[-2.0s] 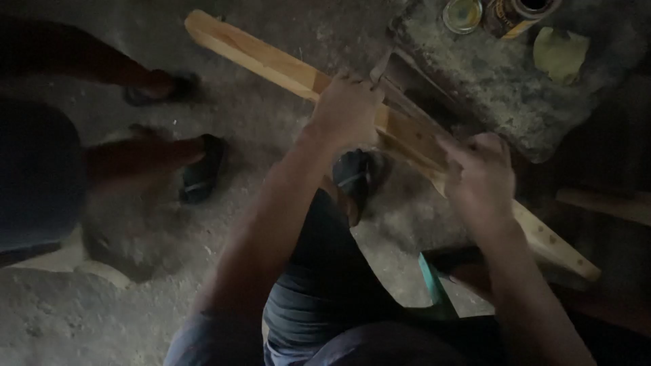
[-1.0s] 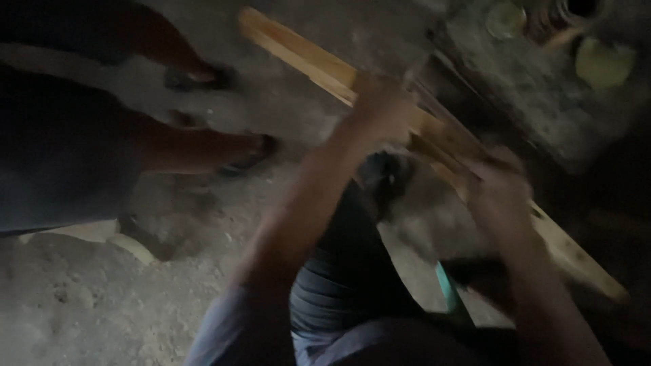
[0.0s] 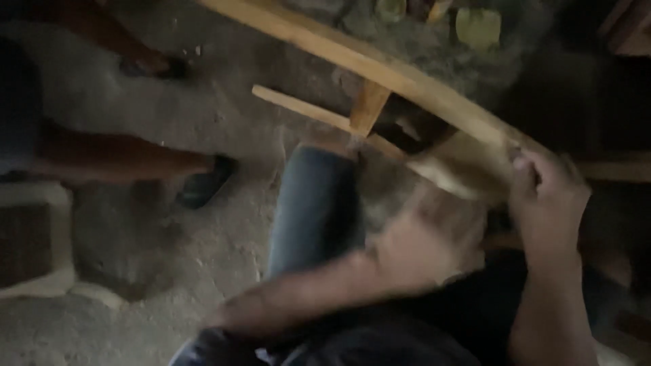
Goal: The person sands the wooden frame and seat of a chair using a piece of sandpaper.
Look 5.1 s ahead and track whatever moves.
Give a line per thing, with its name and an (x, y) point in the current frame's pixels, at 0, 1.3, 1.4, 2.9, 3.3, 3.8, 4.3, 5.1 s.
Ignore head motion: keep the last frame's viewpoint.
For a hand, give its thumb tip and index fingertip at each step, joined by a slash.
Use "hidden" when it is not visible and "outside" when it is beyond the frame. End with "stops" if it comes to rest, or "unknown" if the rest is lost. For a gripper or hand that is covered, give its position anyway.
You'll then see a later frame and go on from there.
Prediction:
open can of wood filler: (429, 8) (429, 8) (429, 8) (489, 162) (486, 184) (483, 191) (490, 206) (490, 225)
small knife with dark handle: hidden (532, 202) (540, 194) (582, 225) (606, 255) (509, 201) (510, 220) (529, 238)
left hand: (468, 254)/(471, 221) (480, 237)/(467, 204) (473, 174)/(451, 154) (493, 201)/(470, 127) (493, 219)/(489, 143) (489, 224)/(503, 153) (480, 226)/(514, 176) (481, 242)/(515, 202)
right hand: (523, 162)/(522, 155) (545, 210)/(541, 195) (552, 207)/(546, 190) (577, 243)/(589, 233) (615, 281)/(630, 261) (501, 223)/(513, 207) (516, 231)/(513, 217) (548, 255)/(550, 240)

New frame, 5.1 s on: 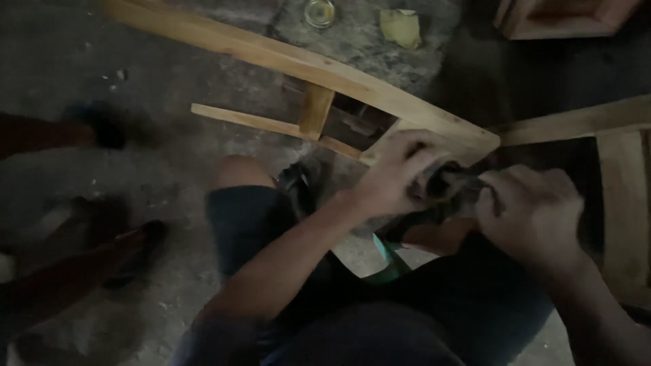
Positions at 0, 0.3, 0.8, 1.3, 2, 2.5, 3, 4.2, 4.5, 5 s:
open can of wood filler: (437, 181) (439, 173) (438, 172) (432, 183) (435, 176) (435, 176) (426, 170) (431, 191) (412, 180) (423, 179)
small knife with dark handle: (470, 182) (483, 191) (448, 175) (442, 193) (474, 196) (471, 192) (467, 185) (453, 188) (449, 188) (482, 188)
left hand: (435, 199)/(450, 156) (438, 199)/(444, 142) (428, 184)/(453, 148) (425, 204)/(452, 171) (432, 195)/(435, 153) (431, 202)/(435, 150) (424, 201)/(429, 146) (429, 231)/(439, 178) (407, 200)/(409, 152) (424, 199)/(430, 153)
right hand: (488, 191)/(486, 179) (503, 199)/(503, 185) (449, 190)/(452, 183) (454, 197)/(449, 195) (477, 202)/(476, 192) (478, 199)/(481, 187) (490, 191)/(490, 198) (418, 220)/(444, 214) (462, 193)/(459, 189) (490, 194)/(495, 190)

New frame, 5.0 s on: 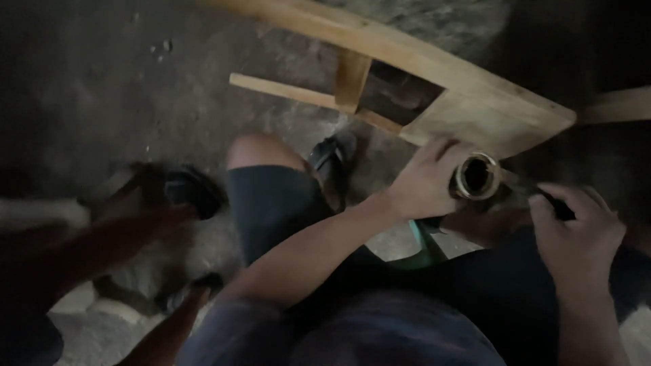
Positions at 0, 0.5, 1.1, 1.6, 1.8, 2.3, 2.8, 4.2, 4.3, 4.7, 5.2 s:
wooden chair back frame: (392, 51) (392, 51) (392, 51) (406, 57) (387, 60) (460, 50) outside outside outside outside (396, 39)
open can of wood filler: (474, 177) (443, 152) outside (416, 12) stops
small knife with dark handle: (531, 190) (527, 164) (590, 102) (612, 94) (628, 97) outside outside (604, 180) (608, 179) (615, 175) (508, 178)
left hand: (463, 197)/(477, 148) (444, 174)/(438, 121) (426, 11)/outside (452, 129)/(415, 97) (436, 113)/(411, 96) (480, 100)/(476, 83) outside outside outside outside outside
right hand: (539, 198)/(546, 194) (529, 168)/(536, 158) (601, 123)/(600, 117) (624, 118)/(620, 110) (633, 120)/(641, 114) outside outside (603, 196)/(613, 186) (607, 194)/(619, 186) (615, 197)/(632, 178) (517, 192)/(523, 179)

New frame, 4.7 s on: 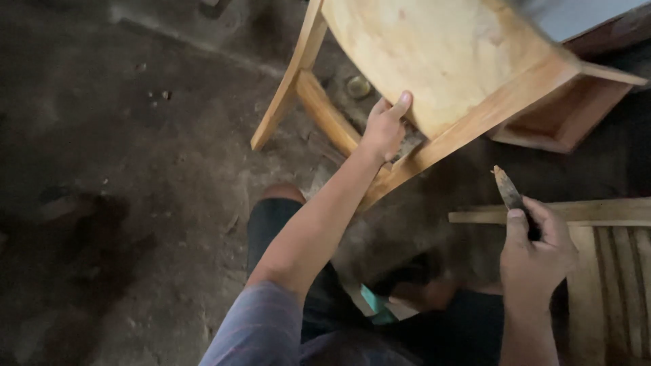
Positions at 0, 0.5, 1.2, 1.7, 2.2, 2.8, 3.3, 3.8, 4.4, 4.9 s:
wooden chair back frame: (392, 86) (391, 109) (422, 141) (414, 146) (414, 141) (414, 141) (413, 140) (399, 130) (387, 91) (330, 67)
small knife with dark handle: (514, 200) (455, 212) (425, 189) (425, 179) (421, 181) (420, 178) (412, 188) (419, 214) (433, 223) (427, 207)
left hand: (407, 91)/(414, 91) (405, 97)/(415, 93) (369, 167)/(382, 148) (371, 172)/(380, 146) (369, 162)/(379, 143) (365, 158)/(377, 141) (365, 166)/(379, 139) (369, 173)/(376, 149) (414, 80)/(418, 92) (324, 45)/(350, 74)
right hand: (517, 214)/(523, 203) (462, 221)/(465, 213) (436, 201)/(432, 191) (440, 186)/(426, 180) (442, 199)/(425, 186) (436, 190)/(423, 178) (427, 201)/(417, 189) (428, 225)/(427, 220) (438, 228)/(440, 221) (429, 212)/(433, 209)

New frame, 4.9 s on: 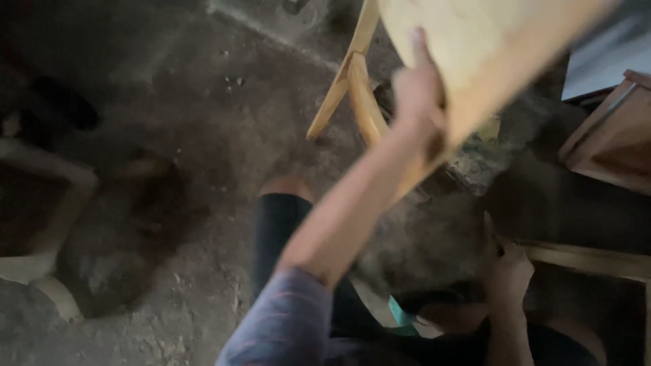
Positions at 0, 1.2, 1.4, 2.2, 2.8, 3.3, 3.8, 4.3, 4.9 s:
wooden chair back frame: (417, 61) (253, 94) (211, 102) (241, 118) (428, 120) (495, 118) (500, 139) (489, 150) (488, 153)
small knife with dark handle: (491, 234) (417, 173) (455, 146) hidden hidden hidden (505, 224) (503, 216) (499, 215)
right hand: (492, 240)/(497, 238) (421, 179)/(418, 182) (462, 114)/(454, 115) (409, 19)/(388, 13) (627, 174)/(607, 142) outside (502, 240)/(510, 226) (495, 235)/(505, 218) (493, 236)/(502, 216)

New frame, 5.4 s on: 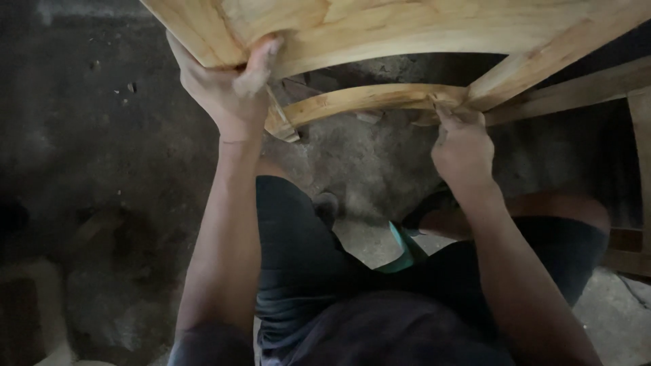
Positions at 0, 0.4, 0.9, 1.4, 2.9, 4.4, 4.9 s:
wooden chair back frame: (381, 49) (375, 47) (370, 47) (367, 52) (314, 68) (322, 49) hidden
small knife with dark handle: (436, 104) (430, 103) (430, 97) (415, 97) (316, 115) (322, 106) (347, 159)
left hand: (279, 48)/(195, 13) (276, 46)/(191, 11) (274, 53)/(199, 20) (274, 46)/(213, 36) (229, 63)/(204, 36) (223, 38)/(227, 41) unknown
right hand: (444, 132)/(439, 106) (438, 125)/(436, 101) (435, 128)/(435, 96) (426, 118)/(422, 103) (344, 132)/(323, 117) (342, 122)/(336, 113) (359, 169)/(355, 163)

